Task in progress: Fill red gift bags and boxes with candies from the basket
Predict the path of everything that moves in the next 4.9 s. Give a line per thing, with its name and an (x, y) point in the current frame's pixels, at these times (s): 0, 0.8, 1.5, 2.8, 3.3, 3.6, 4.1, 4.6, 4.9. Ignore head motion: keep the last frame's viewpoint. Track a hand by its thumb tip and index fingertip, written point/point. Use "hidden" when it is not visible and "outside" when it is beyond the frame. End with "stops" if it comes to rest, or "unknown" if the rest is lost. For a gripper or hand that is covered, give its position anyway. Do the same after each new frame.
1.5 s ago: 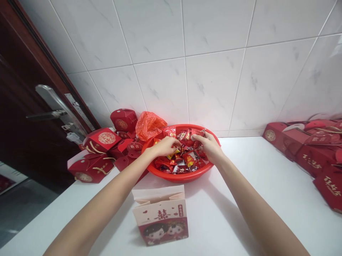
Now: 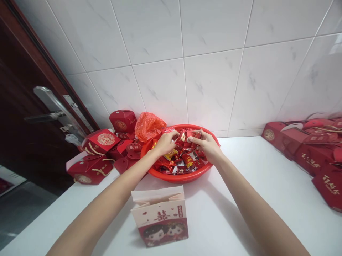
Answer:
cartoon couple gift bag: (161, 218) (161, 218) (165, 213) (174, 214) (178, 217) (178, 221) (177, 225) (173, 203) (174, 200)
handful of red wrapped candies: (194, 136) (193, 137) (183, 149) (174, 182) (173, 181) (165, 213) (165, 226) (169, 209) hidden
left hand: (178, 141)/(181, 139) (179, 133)/(178, 134) (146, 195)/(156, 198) (169, 234)/(173, 174) (170, 251)/(178, 186) outside/(174, 214) outside/(175, 212) (165, 220)/(173, 187) (162, 208)/(168, 179)
right hand: (188, 137)/(190, 136) (187, 134)/(189, 136) (171, 161)/(191, 163) (174, 194)/(185, 200) (158, 217)/(175, 208) (150, 252)/(160, 243) (172, 241)/(164, 252) (182, 202)/(185, 192) (183, 195)/(180, 168)

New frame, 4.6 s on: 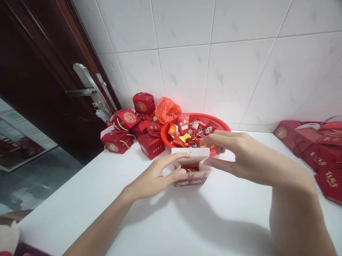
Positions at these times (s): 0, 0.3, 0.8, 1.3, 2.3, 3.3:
cartoon couple gift bag: (190, 169) (188, 170) (199, 201) (200, 206) (199, 197) (219, 214)
left hand: (188, 175)/(193, 156) (183, 170)/(187, 151) (189, 225)/(192, 191) (200, 239)/(207, 227) (190, 193)/(188, 158) (208, 181)/(210, 179)
right hand: (207, 160)/(207, 156) (206, 158)/(201, 141) (221, 255)/(199, 184) (209, 220)/(202, 201) (218, 202)/(217, 180) (235, 178)/(234, 177)

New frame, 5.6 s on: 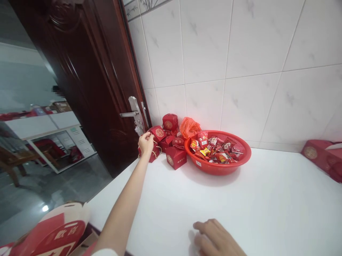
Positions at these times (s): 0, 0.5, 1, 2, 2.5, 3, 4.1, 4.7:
red gift box with rope handles: (156, 134) (157, 132) (182, 125) (232, 195) (233, 196) (231, 194) (221, 199) (219, 201)
left hand: (152, 135)/(151, 133) (155, 126)/(155, 126) (170, 119)/(171, 120) (223, 191)/(233, 193) (237, 188)/(238, 174) (214, 180)/(230, 167) (210, 182)/(215, 171) (216, 161)/(216, 158)

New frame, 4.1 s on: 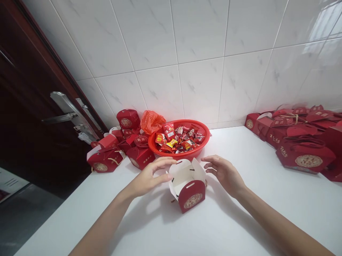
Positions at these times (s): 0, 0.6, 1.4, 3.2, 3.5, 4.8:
white and gold snack packet: hidden hidden hidden (180, 140) (178, 140) (179, 130)
left hand: (172, 177)/(177, 163) (182, 152)/(182, 148) (182, 133)/(180, 133) (182, 144)/(185, 142) (178, 132)/(179, 136) (175, 124)/(175, 131)
right hand: (212, 158)/(204, 161) (201, 167)/(203, 173) (200, 147)/(198, 149) (192, 126)/(194, 125) (191, 126)/(193, 126) (182, 127)/(189, 126)

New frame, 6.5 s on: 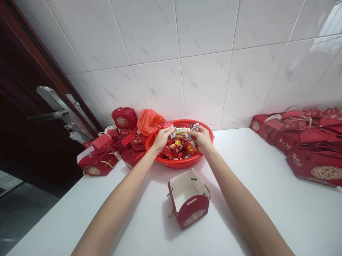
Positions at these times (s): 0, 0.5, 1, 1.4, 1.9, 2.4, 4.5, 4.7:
white and gold snack packet: (181, 132) (180, 133) (180, 136) (175, 152) stops
red patterned wrapped candy: hidden hidden hidden hidden (185, 132) (184, 123) hidden hidden
left hand: (178, 128)/(177, 133) (177, 128)/(178, 133) (174, 132)/(177, 138) (177, 138)/(181, 139) (185, 137)/(185, 134) (185, 125)/(185, 123) (179, 143)/(182, 138) unknown
right hand: (184, 129)/(191, 128) (185, 129)/(191, 128) (190, 128)/(194, 128) (199, 126)/(199, 126) stops

